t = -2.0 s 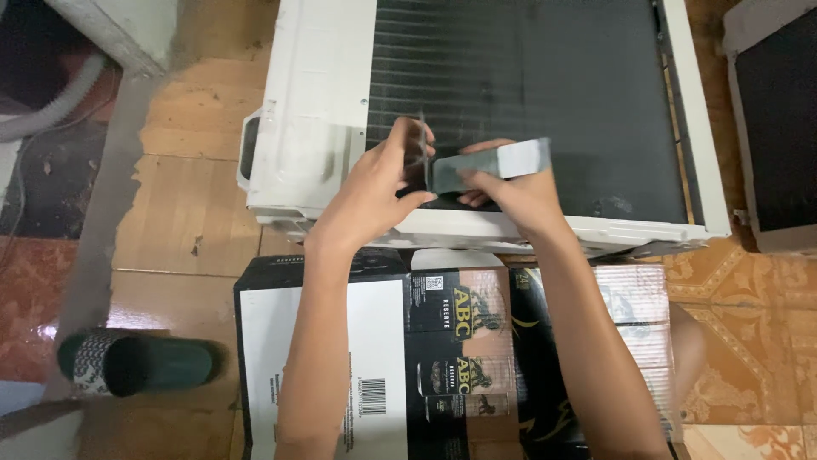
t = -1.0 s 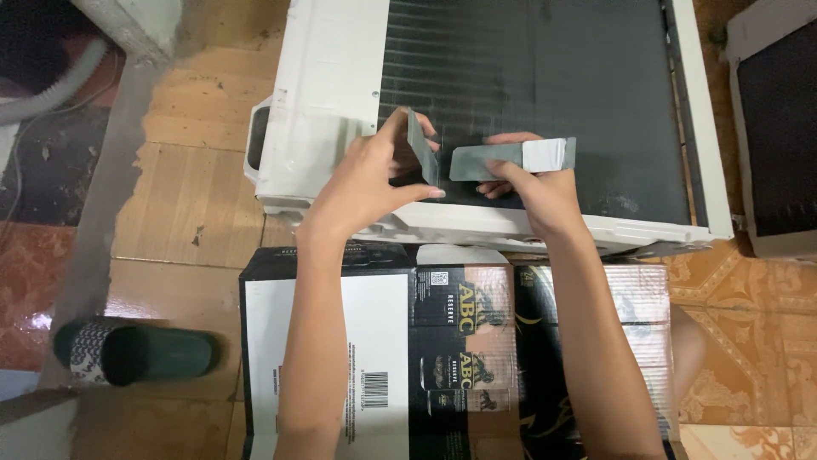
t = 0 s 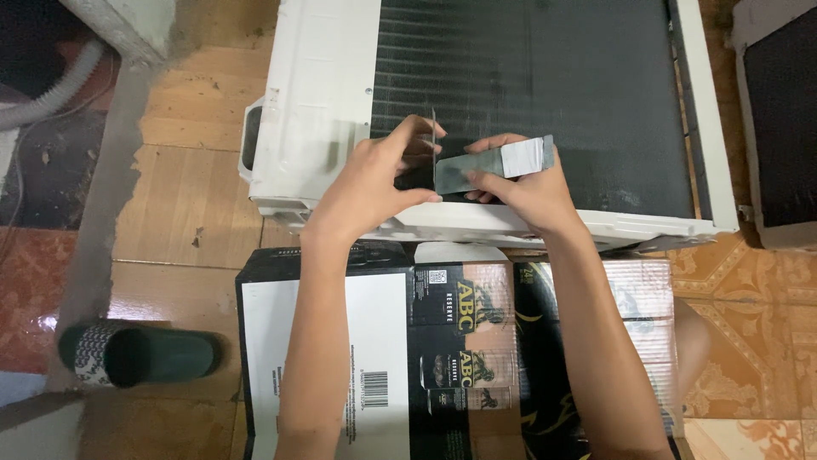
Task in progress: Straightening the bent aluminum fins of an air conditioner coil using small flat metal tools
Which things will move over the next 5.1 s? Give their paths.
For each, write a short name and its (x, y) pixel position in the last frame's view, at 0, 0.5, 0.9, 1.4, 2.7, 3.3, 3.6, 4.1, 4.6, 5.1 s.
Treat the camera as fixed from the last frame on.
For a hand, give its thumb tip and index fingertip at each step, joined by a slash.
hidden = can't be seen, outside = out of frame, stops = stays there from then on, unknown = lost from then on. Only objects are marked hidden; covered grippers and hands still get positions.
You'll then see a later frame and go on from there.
left hand: (446, 203)/(437, 123) (442, 200)/(434, 133) (435, 200)/(432, 138) (436, 201)/(430, 139) (436, 201)/(433, 140) (446, 192)/(439, 141) (443, 200)/(439, 149) (435, 207)/(436, 148) (445, 186)/(437, 153) (448, 190)/(437, 159)
right hand: (469, 179)/(473, 150) (466, 180)/(472, 153) (464, 177)/(469, 153) (466, 176)/(468, 153) (466, 176)/(466, 149) (469, 173)/(467, 150) (469, 174)/(466, 150) (464, 179)/(465, 154) (458, 181)/(460, 159) (460, 186)/(459, 163)

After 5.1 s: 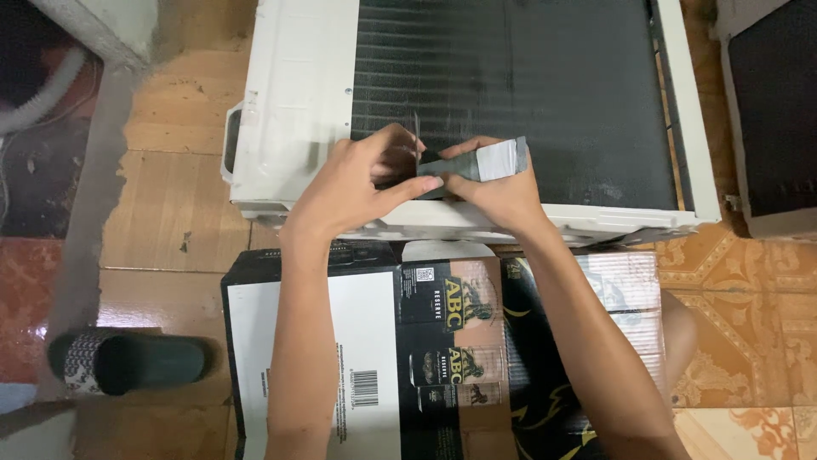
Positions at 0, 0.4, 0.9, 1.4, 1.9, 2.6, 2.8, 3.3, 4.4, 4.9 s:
gray metal blade with white label: (472, 166) (474, 167) (474, 168) (475, 169) (476, 169) (497, 154) (501, 150) (489, 149) (479, 159) (480, 159)
left hand: (432, 188)/(420, 158) (432, 186)/(420, 159) (430, 191)/(417, 160) (427, 184)/(421, 159) (442, 196)/(426, 153) (422, 203)/(419, 149) (426, 202)/(416, 148) (426, 200)/(423, 146) (436, 151)/(425, 137) (434, 151)/(426, 137)
right hand: (446, 184)/(445, 161) (446, 181)/(441, 162) (444, 165)/(444, 157) (449, 170)/(448, 159) (445, 176)/(442, 159) (471, 155)/(490, 138) (480, 142)/(488, 132) (499, 140)/(481, 129) (482, 152)/(467, 141) (483, 148)/(468, 144)

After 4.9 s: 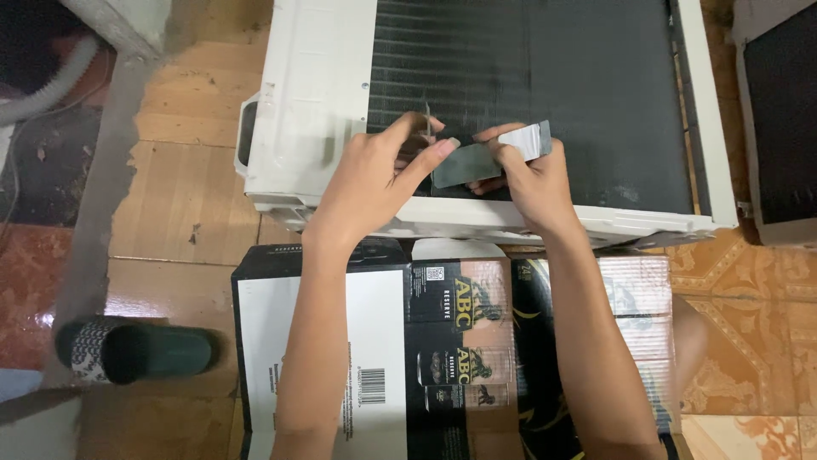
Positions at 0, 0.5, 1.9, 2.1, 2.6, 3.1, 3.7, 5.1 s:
gray metal blade with white label: (492, 157) (488, 153) (486, 158) (485, 161) (468, 151) (476, 162) (495, 164) (502, 152)
right hand: (495, 146)/(479, 141) (492, 150)/(473, 142) (485, 153)/(469, 144) (484, 157)/(469, 144) (460, 156)/(447, 150) (455, 164)/(445, 160) (494, 151)/(482, 143) (477, 174)/(486, 139)

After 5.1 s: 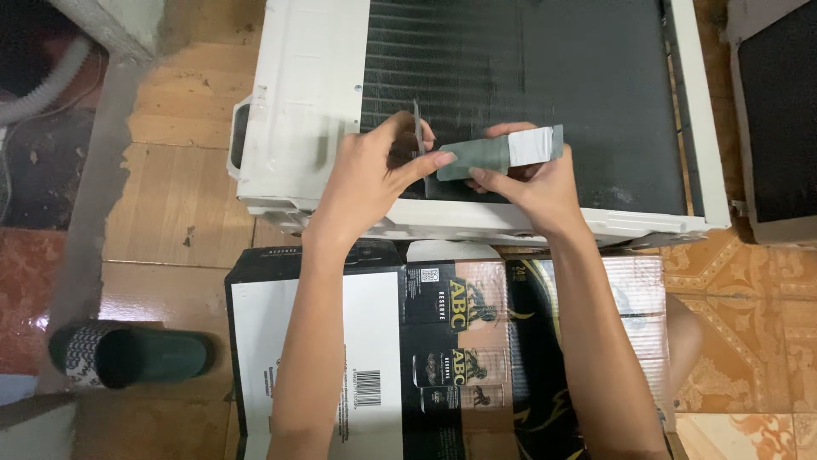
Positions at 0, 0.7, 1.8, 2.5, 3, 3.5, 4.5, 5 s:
gray metal blade with white label: (499, 152) (489, 156) (467, 157) (464, 168) (479, 169) (486, 170) stops
right hand: (474, 174)/(483, 138) (466, 182)/(476, 143) (449, 186)/(455, 149) (453, 167)/(437, 166) (468, 161)/(461, 156) (477, 158)/(470, 151) stops

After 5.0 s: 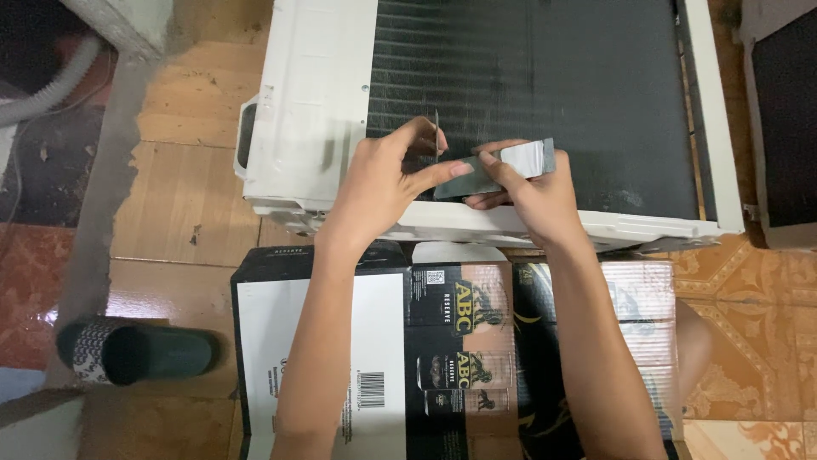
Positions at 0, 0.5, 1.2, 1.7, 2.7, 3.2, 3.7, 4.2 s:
plain gray metal blade: (437, 143) (432, 140) (381, 114) (417, 98) (422, 96) (426, 99) (436, 94) (438, 93)
gray metal blade with white label: (495, 167) (539, 168) (557, 168) (544, 166) (546, 167) (535, 162) (501, 122) (498, 121)
left hand: (470, 173)/(441, 154) (467, 161)/(440, 138) (393, 103)/(397, 89) (440, 93)/(435, 75) (447, 97)/(439, 66) (453, 98)/(442, 77) (459, 100)/(446, 77) (463, 99)/(447, 77)
right hand: (486, 159)/(481, 152) (538, 147)/(543, 144) (535, 166)/(558, 136) (526, 162)/(528, 136) (530, 166)/(527, 142) (517, 157)/(516, 141) (481, 123)/(481, 114) (477, 125)/(475, 115)

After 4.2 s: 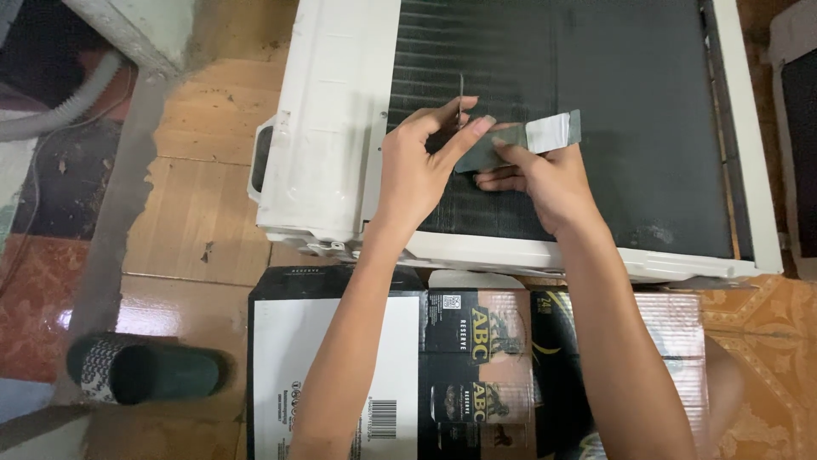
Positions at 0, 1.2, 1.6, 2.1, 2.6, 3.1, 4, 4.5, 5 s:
plain gray metal blade: (461, 115) (475, 120) (410, 110) (420, 119) (428, 122) (426, 123) (429, 121) (431, 118) (441, 121)
gray metal blade with white label: (518, 142) (571, 131) (560, 134) (527, 145) (517, 151) (511, 150) (565, 131) (593, 130) (612, 147)
left hand: (488, 122)/(470, 98) (498, 133)/(480, 115) (433, 109)/(432, 100) (446, 121)/(440, 115) (456, 124)/(448, 123) (454, 123)/(447, 120) (460, 123)/(450, 121) (460, 120)/(450, 117) (480, 137)/(458, 113)
right hand: (497, 146)/(495, 134) (556, 120)/(554, 111) (532, 136)/(550, 113) (506, 150)/(514, 122) (496, 150)/(513, 131) (497, 156)/(505, 133) (566, 125)/(575, 114) (612, 122)/(605, 121) (656, 123)/(629, 131)

